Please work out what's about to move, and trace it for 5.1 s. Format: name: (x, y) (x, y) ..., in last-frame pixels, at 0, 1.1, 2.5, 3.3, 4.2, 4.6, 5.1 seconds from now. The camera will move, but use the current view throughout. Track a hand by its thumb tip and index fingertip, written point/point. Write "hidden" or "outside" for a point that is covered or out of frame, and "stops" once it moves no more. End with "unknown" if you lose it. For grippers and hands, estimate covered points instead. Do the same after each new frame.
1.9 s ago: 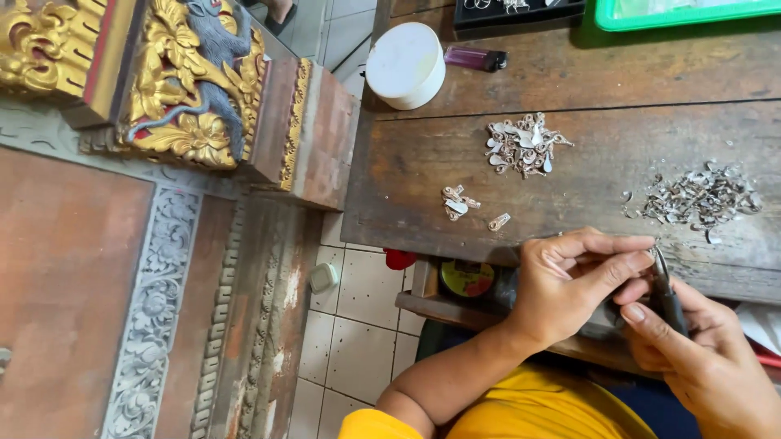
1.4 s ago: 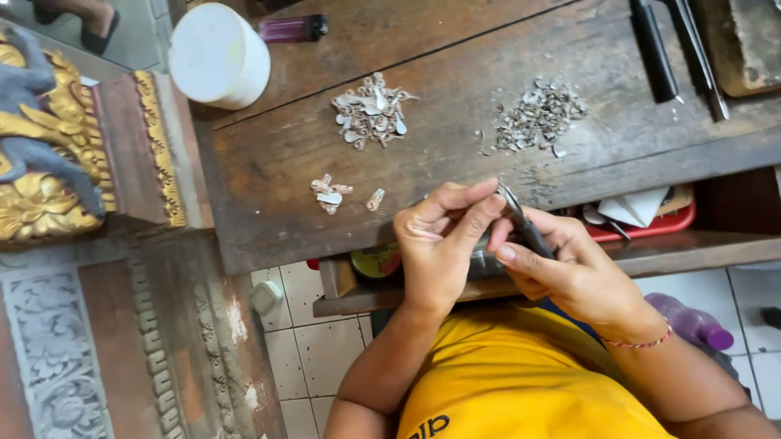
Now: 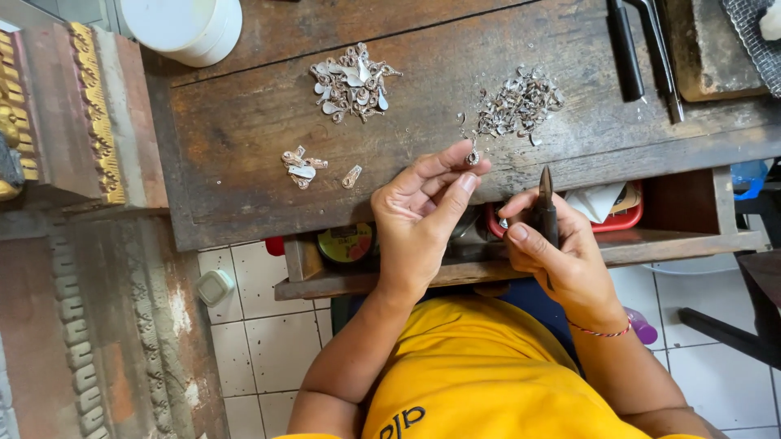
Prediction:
black-handled pliers: (547, 213) (547, 217) (546, 226) (545, 207) (509, 234) (514, 233) (562, 131)
small silver filigree piece: (472, 157) (358, 95) hidden hidden hidden hidden hidden
small silver filigree piece: (351, 177) (351, 177) (351, 177) (379, 214) (480, 195) (490, 193) (543, 78)
left hand: (473, 179)/(470, 153) (359, 110)/(353, 83) (408, 227)/(393, 211) (371, 215)/(378, 216) (464, 204)/(469, 191) (472, 204)/(480, 190) (525, 85)/(537, 75)
right hand: (515, 228)/(506, 215) (519, 233)/(507, 221) (523, 241)/(516, 232) (528, 238)/(512, 213) (489, 256)/(472, 231) (498, 259)/(487, 210) (528, 162)/(525, 156)

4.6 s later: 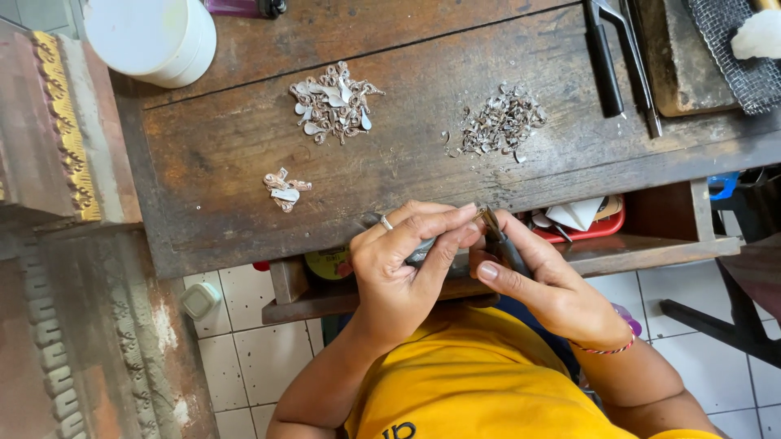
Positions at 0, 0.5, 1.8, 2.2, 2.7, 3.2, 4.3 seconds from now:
black-handled pliers: (504, 246) (550, 151) (513, 192) (513, 197) (510, 201) (504, 198) (501, 198)
small silver filigree piece: (481, 213) (539, 90) (483, 137) (483, 138) (485, 150) (475, 145) (481, 147)
left hand: (463, 226)/(471, 213) (512, 108)/(525, 98) (475, 148)/(483, 128) (475, 152)/(484, 129) (476, 151)/(482, 151) (467, 148)/(477, 148) (474, 152)/(489, 148)
right hand: (490, 273)/(477, 223) (517, 182)/(514, 175) (485, 218)/(481, 218) (485, 221)/(480, 222) (482, 225)/(472, 219) (476, 222)/(473, 222) (475, 219)/(464, 215)

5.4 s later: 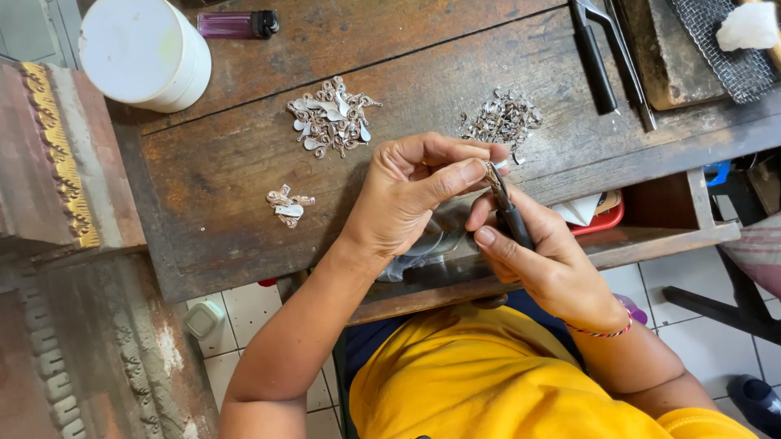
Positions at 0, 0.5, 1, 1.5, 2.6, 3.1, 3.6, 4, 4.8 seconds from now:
black-handled pliers: (509, 211) (528, 203) (531, 206) (530, 205) (529, 206) (532, 205) stops
small silver filigree piece: (489, 167) (500, 163) (504, 169) (503, 166) (504, 166) (508, 169) (508, 167) (511, 169) (502, 159)
left hand: (478, 170)/(486, 163) (492, 179)/(493, 153) (494, 185)/(497, 161) (495, 182)/(498, 158) (498, 180)/(503, 158) (500, 184)/(505, 161) (502, 181)/(505, 158) (504, 183)/(508, 163) (488, 169)/(506, 143)
right hand: (480, 232)/(474, 231) (517, 204)/(510, 182) (524, 197)/(521, 190) (536, 215)/(518, 179) (532, 208)/(523, 183) (531, 207)/(525, 183) (538, 209)/(523, 182) (534, 206)/(524, 185) (535, 202)/(529, 182)

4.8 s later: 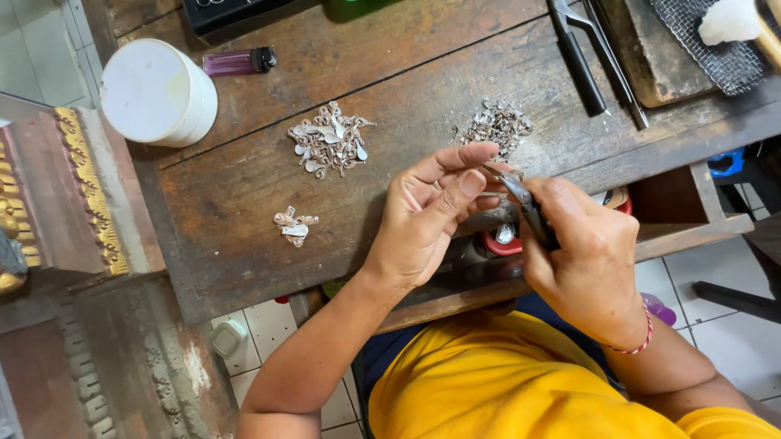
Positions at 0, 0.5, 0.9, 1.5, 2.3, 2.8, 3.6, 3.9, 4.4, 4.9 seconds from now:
black-handled pliers: (528, 209) (523, 214) (524, 216) (523, 215) (518, 216) (520, 222) (522, 229) (524, 227) stops
small silver filigree piece: (489, 169) (488, 181) (490, 183) (490, 180) (479, 170) (485, 178) (488, 186) (488, 183) (500, 181) (501, 184)
left hand: (475, 181)/(493, 153) (477, 188)/(481, 166) (478, 189)/(484, 164) (479, 186)/(480, 160) (468, 173)/(470, 156) (475, 181)/(477, 157) (475, 189)/(481, 167) (481, 187)/(489, 160) (499, 198)/(496, 166) (500, 201)/(499, 169)
right hand: (527, 209)/(519, 190) (526, 216)/(513, 188) (529, 221)/(509, 192) (531, 223)/(511, 194) (493, 238)/(487, 228) (495, 241)/(485, 232) (496, 246)/(489, 247) (498, 247)/(497, 250) (503, 244)/(494, 241) (504, 248)/(503, 249)

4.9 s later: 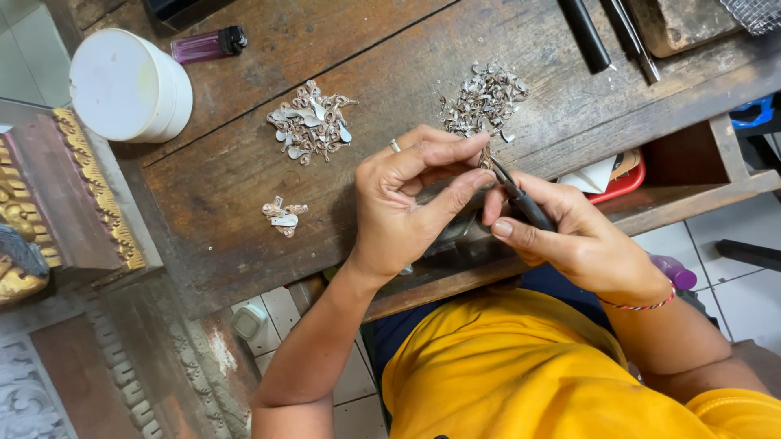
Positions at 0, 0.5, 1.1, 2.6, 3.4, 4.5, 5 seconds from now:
black-handled pliers: (521, 200) (523, 202) (521, 203) (515, 210) (508, 207) (507, 209) (513, 196)
small silver filigree piece: (486, 157) (491, 167) (491, 166) (487, 165) (488, 168) (483, 169) (464, 141)
left hand: (486, 176)/(483, 141) (493, 182)/(489, 150) (491, 186)/(486, 146) (487, 185)/(479, 153) (488, 192)/(479, 157) (492, 198)/(449, 141) (478, 163)/(456, 134)
right hand: (496, 226)/(496, 226) (499, 230)/(499, 228) (498, 231)/(495, 227) (489, 226)/(479, 231) (482, 221)/(483, 233) (477, 220)/(473, 223) (481, 209)/(483, 218)

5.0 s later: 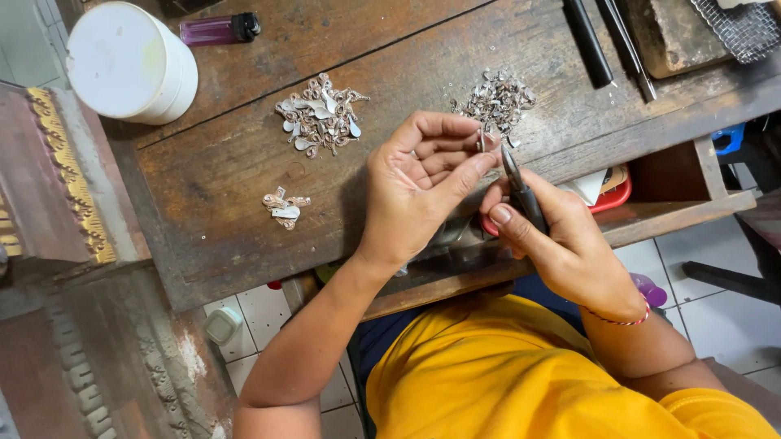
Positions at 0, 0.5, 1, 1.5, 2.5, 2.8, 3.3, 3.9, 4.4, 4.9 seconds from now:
black-handled pliers: (524, 199) (657, 119) (509, 80) (497, 118) (498, 122) (498, 123) (499, 125) (504, 119) (509, 125) (509, 139)
small silver filigree piece: (482, 141) (434, 111) (425, 103) (437, 113) (439, 116) (438, 116) (441, 116) (436, 107) stops
left hand: (494, 163)/(474, 134) (446, 124)/(438, 99) (444, 126)/(429, 83) (443, 128)/(450, 109) (446, 132)/(455, 112) (445, 132)/(454, 115) (444, 131)/(450, 107) (437, 124)/(430, 95) (430, 120)/(418, 104) (426, 127)/(428, 105)
right hand: (492, 210)/(491, 219) (602, 152)/(600, 128) (518, 76)/(481, 56) (495, 107)/(463, 79) (492, 120)/(462, 90) (495, 121)/(462, 87) (500, 123)/(467, 96) (508, 119)/(472, 92) (521, 144)/(477, 107) (495, 173)/(493, 178)

